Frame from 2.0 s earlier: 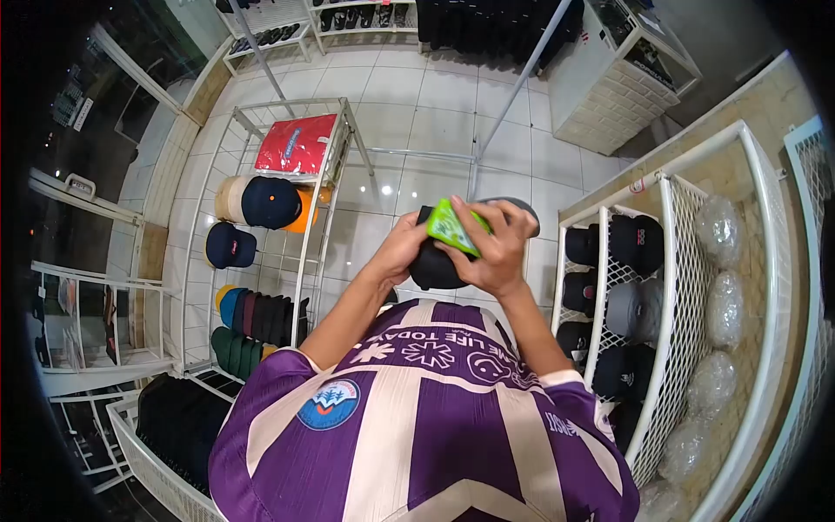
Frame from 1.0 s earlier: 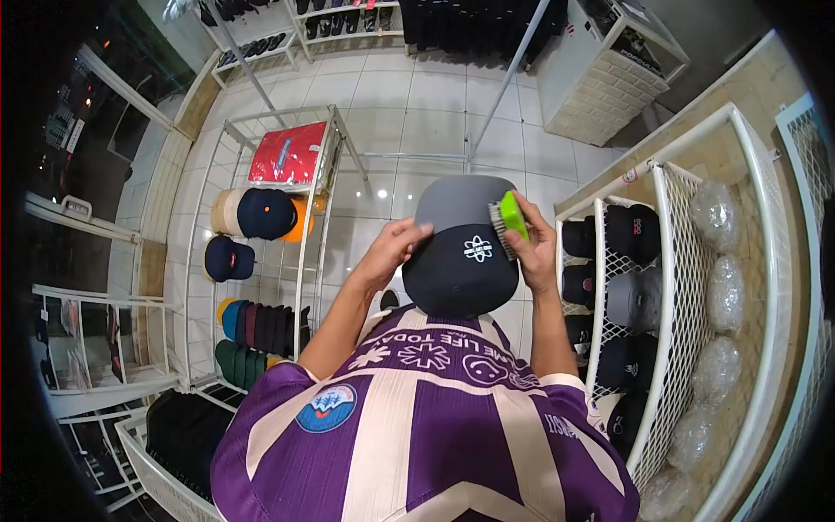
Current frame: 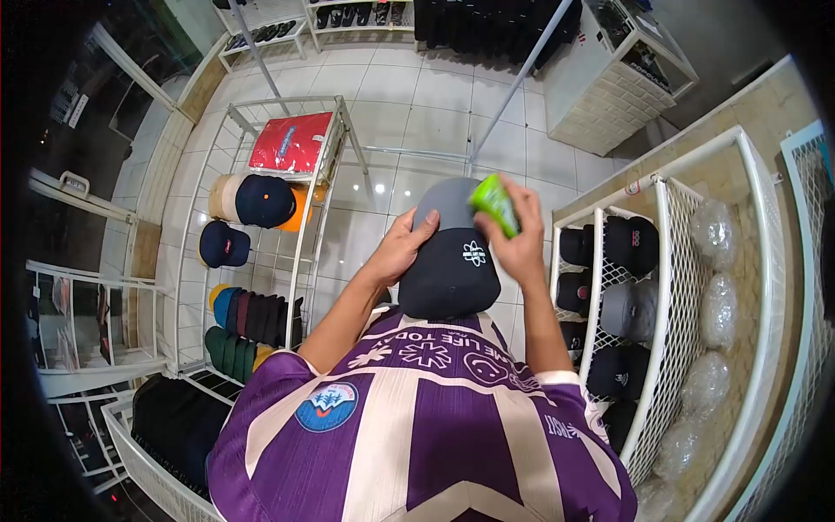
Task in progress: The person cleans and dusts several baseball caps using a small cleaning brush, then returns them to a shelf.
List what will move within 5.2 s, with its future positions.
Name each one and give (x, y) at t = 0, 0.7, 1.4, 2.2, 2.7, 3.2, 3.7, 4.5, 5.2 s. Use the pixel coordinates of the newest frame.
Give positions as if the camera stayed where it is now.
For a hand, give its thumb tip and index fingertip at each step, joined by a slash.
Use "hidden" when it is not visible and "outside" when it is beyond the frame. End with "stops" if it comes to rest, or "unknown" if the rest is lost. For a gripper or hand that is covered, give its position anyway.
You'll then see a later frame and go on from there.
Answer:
black cap with gray brim: (450, 251) (446, 252) (444, 235) (468, 214) (471, 257) (482, 260) (395, 237) (366, 251) (365, 245)
green cleaning brush: (494, 205) (476, 213) (508, 219) (528, 203) (533, 208) (453, 240) (426, 199) (381, 231) (432, 231)
left hand: (433, 210)/(450, 211) (424, 199)/(451, 208) (410, 195)/(432, 196) (471, 249)/(486, 214) (447, 249)/(446, 233) (445, 273)/(442, 263) (385, 245)/(390, 235) (368, 235)/(374, 240) (360, 237)/(363, 248)
right hand: (478, 220)/(500, 179) (463, 222)/(479, 185) (496, 224)/(517, 197) (492, 203)/(511, 189) (522, 227)/(517, 198) (446, 249)/(463, 215) (409, 202)/(444, 180) (378, 241)/(390, 207) (414, 232)/(450, 214)

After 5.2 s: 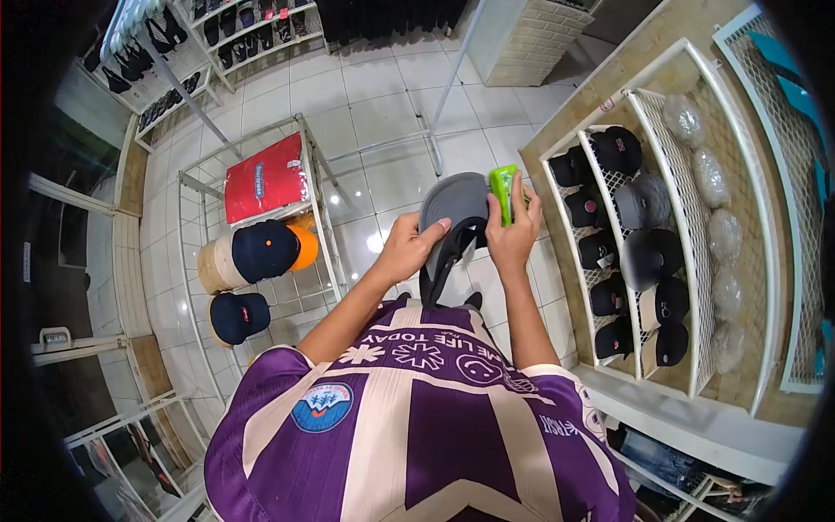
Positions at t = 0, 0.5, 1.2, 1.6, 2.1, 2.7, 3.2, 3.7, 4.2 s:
black cap with gray brim: (453, 228) (448, 229) (452, 226) (451, 232) (449, 194) (475, 226) (467, 244) (466, 262) (465, 262)
green cleaning brush: (505, 192) (483, 198) (480, 212) (497, 208) (550, 248) (543, 223) (547, 213) (485, 212) (467, 212)
left hand: (447, 222)/(449, 232) (434, 204)/(426, 234) (425, 206)/(420, 229) (432, 216)/(424, 237) (399, 196)/(407, 191) (428, 224)/(409, 199) (436, 220)/(430, 223) (451, 240)/(441, 241) (442, 242)/(441, 235)
right hand: (487, 199)/(516, 171) (467, 211)/(491, 175) (468, 228)/(488, 192) (483, 222)/(506, 186) (569, 243)/(574, 208) (513, 238)/(537, 198) (530, 218)/(554, 177) (474, 222)/(506, 190) (463, 232)/(485, 191)

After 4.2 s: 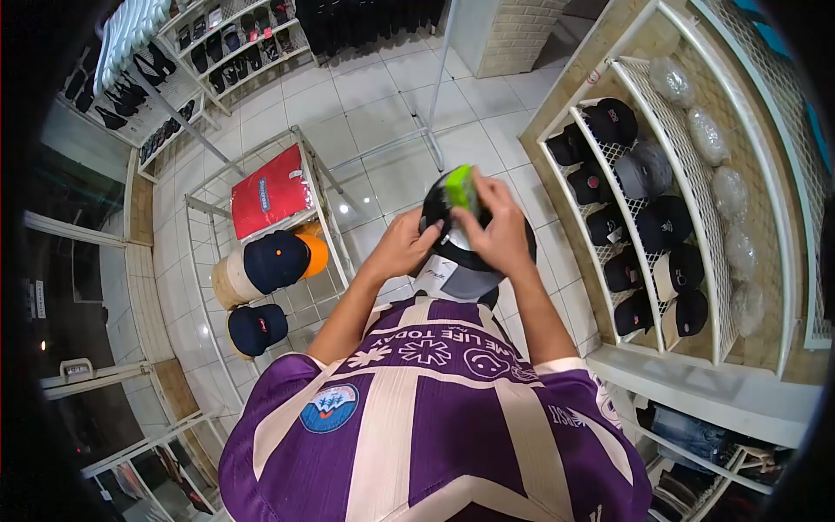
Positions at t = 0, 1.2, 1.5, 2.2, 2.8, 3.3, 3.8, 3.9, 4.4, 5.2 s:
black cap with gray brim: (465, 243) (448, 199) (471, 180) (593, 210) (596, 254) (600, 262) (607, 262) (602, 273) (601, 263) (592, 272)
green cleaning brush: (459, 192) (459, 146) (486, 147) (605, 182) (605, 237) (619, 221) (618, 203) (615, 233) (607, 210) (588, 212)
left hand: (440, 225)/(439, 219) (421, 208)/(419, 171) (453, 201)/(440, 158) (585, 247)/(561, 218) (581, 258)/(580, 219) (590, 272)/(585, 228) (592, 287)/(595, 245) (588, 282)/(589, 238) (587, 283)/(588, 240) (576, 292)/(578, 251)
right hand: (458, 212)/(475, 170) (448, 155)/(483, 119) (476, 162)/(498, 113) (601, 187)/(601, 158) (597, 256)/(613, 212) (610, 238)/(626, 198) (612, 211)/(623, 182) (611, 245)/(618, 209) (600, 225)/(611, 189) (585, 216)/(588, 194)

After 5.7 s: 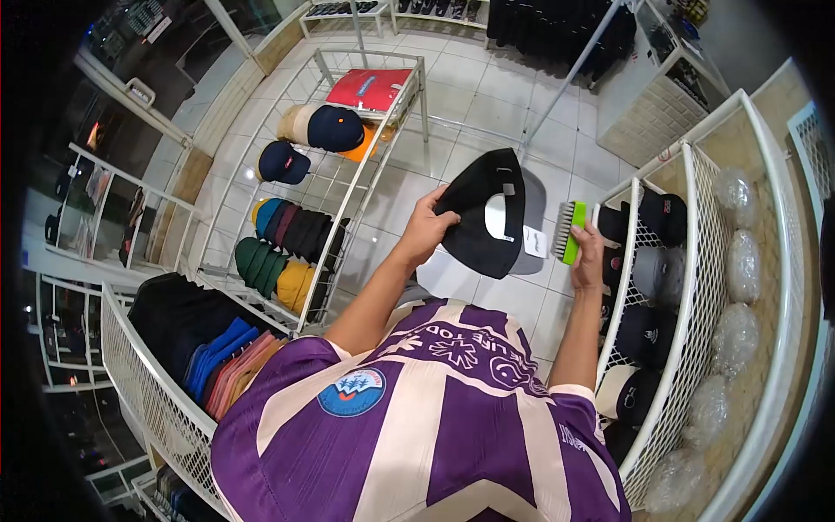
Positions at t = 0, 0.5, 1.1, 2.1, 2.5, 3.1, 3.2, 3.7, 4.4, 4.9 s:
black cap with gray brim: (489, 214) (534, 258) (531, 162) (467, 131) (457, 168) (477, 141) (493, 144) (640, 192) (635, 209) (632, 160)
green cleaning brush: (570, 231) (574, 250) (603, 216) (507, 137) (477, 128) (500, 141) (547, 170) (803, 219) (800, 247) (800, 247)
left hand: (458, 221)/(465, 191) (510, 229)/(521, 208) (494, 149)/(503, 138) (457, 140)/(467, 138) (466, 135)/(467, 147) (478, 127)/(476, 142) (488, 129)/(483, 143) (634, 157)/(631, 170) (637, 184)/(631, 194) (603, 147)/(615, 140)
right hand: (572, 227)/(569, 212) (569, 252)/(580, 227) (596, 213)/(621, 195) (494, 132)/(531, 129) (465, 133)/(494, 114) (486, 144)/(515, 127) (532, 168)/(562, 161) (798, 218)/(813, 220) (635, 239)/(653, 256) (629, 183)/(643, 189)

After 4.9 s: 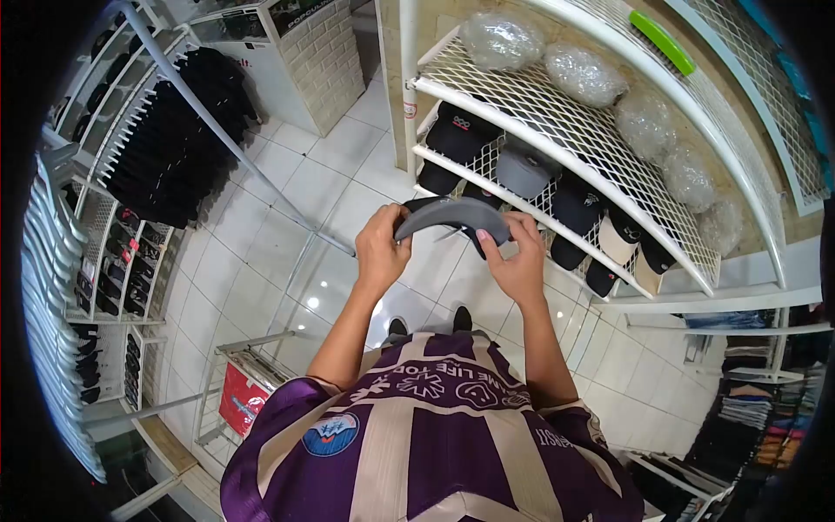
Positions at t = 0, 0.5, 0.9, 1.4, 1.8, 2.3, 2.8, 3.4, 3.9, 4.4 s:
black cap with gray brim: (451, 219) (440, 181) (457, 116) (469, 100) (469, 104) (469, 102) (472, 109) stops
left hand: (406, 233)/(402, 214) (408, 213)/(390, 190) (436, 180)/(428, 151) (441, 155)/(436, 145) (443, 147)/(443, 150) (443, 145)/(445, 148) (428, 177)/(434, 185) (322, 375)/(328, 368) (379, 494)/(379, 487) (334, 501)/(332, 503)
right hand: (481, 239)/(491, 220) (472, 226)/(462, 207) (478, 148)/(472, 129) (471, 120)/(467, 107) (469, 127)/(467, 115) (470, 125)/(467, 113) (456, 173)/(464, 152) (359, 363)/(341, 356) (371, 475)/(361, 477) (340, 493)/(333, 493)

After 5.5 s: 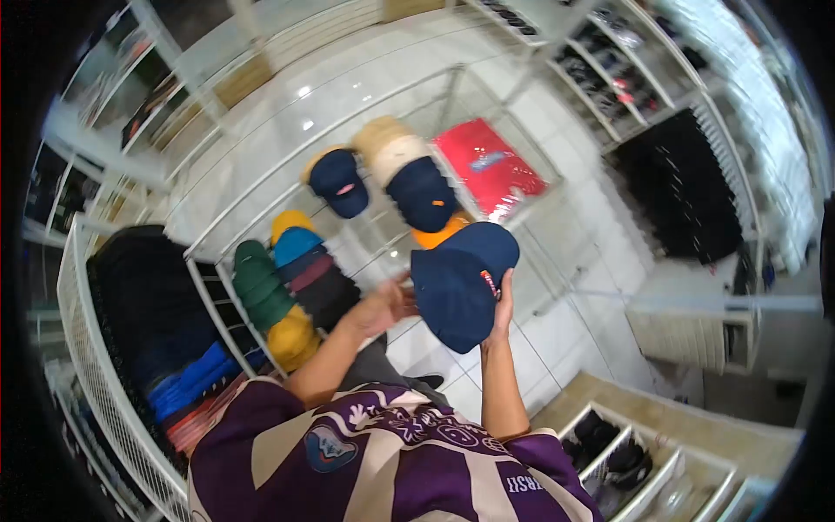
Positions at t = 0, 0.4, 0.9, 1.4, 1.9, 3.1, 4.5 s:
green cleaning brush: outside outside outside outside (635, 498) (597, 502) (596, 495)
navy cap with red logo: (463, 284) (563, 431) outside (620, 505) (594, 477) (567, 475) (555, 468)
left hand: (394, 287)/(421, 271) (593, 426)/(586, 428) (655, 519)/outside (656, 507)/(647, 510) (655, 474)/(637, 483) (611, 486)/(601, 492) (599, 477)/(593, 482)
right hand: (511, 270)/(483, 262) (616, 452)/(611, 438) outside outside (623, 506)/(655, 503) (587, 508)/(619, 506) (592, 499)/(618, 499)

